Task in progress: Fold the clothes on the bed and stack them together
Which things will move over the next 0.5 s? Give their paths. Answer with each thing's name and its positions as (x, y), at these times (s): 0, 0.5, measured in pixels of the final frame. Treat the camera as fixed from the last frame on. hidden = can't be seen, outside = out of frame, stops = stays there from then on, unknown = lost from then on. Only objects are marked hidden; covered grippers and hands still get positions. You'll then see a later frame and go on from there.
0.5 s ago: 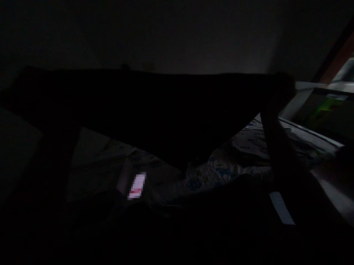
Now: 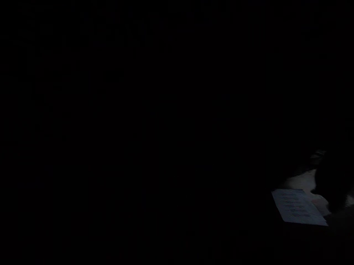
black garment: (170, 136) (172, 161)

